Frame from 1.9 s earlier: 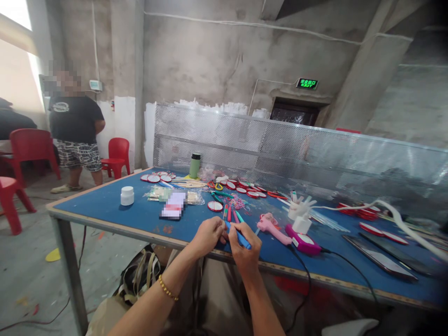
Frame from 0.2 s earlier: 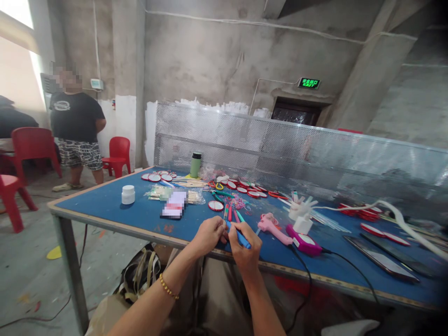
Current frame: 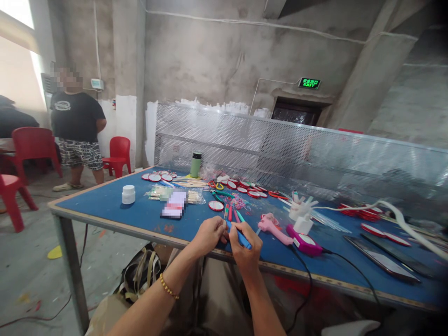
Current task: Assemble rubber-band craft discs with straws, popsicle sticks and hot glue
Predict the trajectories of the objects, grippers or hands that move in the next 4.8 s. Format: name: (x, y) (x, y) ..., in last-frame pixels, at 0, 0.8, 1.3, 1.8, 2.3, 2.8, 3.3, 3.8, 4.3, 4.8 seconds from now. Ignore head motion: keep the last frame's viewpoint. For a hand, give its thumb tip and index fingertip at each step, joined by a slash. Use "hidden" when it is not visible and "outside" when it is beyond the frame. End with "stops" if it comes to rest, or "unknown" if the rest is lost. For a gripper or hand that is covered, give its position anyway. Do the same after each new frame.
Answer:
blue marker pen: (240, 236) (239, 236) (241, 237) (239, 236) (239, 236) (240, 237) (239, 235) (249, 232) (249, 235) (246, 235)
right hand: (233, 227)/(230, 231) (232, 228)/(229, 230) (234, 227)/(230, 230) (233, 228)/(229, 230) (232, 228)/(229, 230) (233, 227)/(229, 231) (233, 228)/(229, 231) (240, 223)/(237, 222) (240, 225)/(237, 230) (236, 227)/(232, 230)

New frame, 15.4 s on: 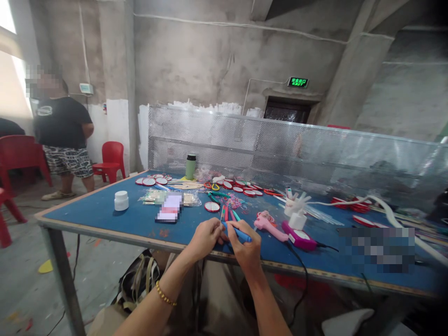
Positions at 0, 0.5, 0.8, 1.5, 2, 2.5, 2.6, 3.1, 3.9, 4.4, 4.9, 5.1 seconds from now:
blue marker pen: (239, 233) (239, 233) (239, 234) (241, 234) (240, 234) (240, 234) (240, 234) (246, 233) (253, 213) (265, 218) (247, 210) (243, 204)
right hand: (230, 226)/(225, 227) (231, 225)/(225, 226) (231, 225)/(226, 227) (231, 226)/(227, 227) (231, 226)/(227, 228) (231, 226)/(226, 227) (231, 226)/(226, 226) (236, 223)/(232, 223) (243, 212)/(243, 203) (264, 213)/(256, 211) (248, 212)/(247, 217) (243, 207)/(245, 215)

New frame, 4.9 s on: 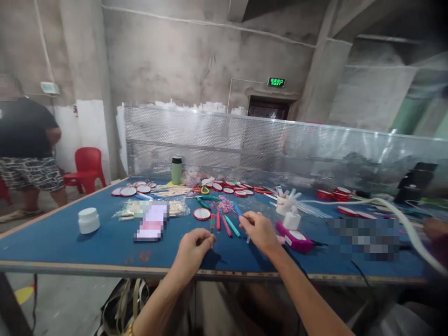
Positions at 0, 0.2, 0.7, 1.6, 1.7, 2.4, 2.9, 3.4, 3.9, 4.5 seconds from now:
blue marker pen: (240, 215) (235, 207) hidden hidden hidden hidden hidden hidden (237, 219) (237, 219)
left hand: (213, 239)/(213, 246) (213, 239)/(213, 249) (211, 241)/(213, 233) (211, 239)/(215, 237) (211, 238)/(215, 236) (213, 242)/(215, 238) (211, 246)/(213, 244) (215, 247)/(218, 250) (216, 247)/(217, 251) (202, 270)/(208, 254)
right hand: (241, 217)/(241, 223) (236, 211)/(238, 219) (234, 213)/(233, 213) (235, 203)/(236, 208) (235, 202)/(236, 207) (237, 203)/(236, 206) (235, 203)/(236, 206) (236, 203)/(236, 206) (238, 203)/(238, 206) (279, 214)/(275, 218)

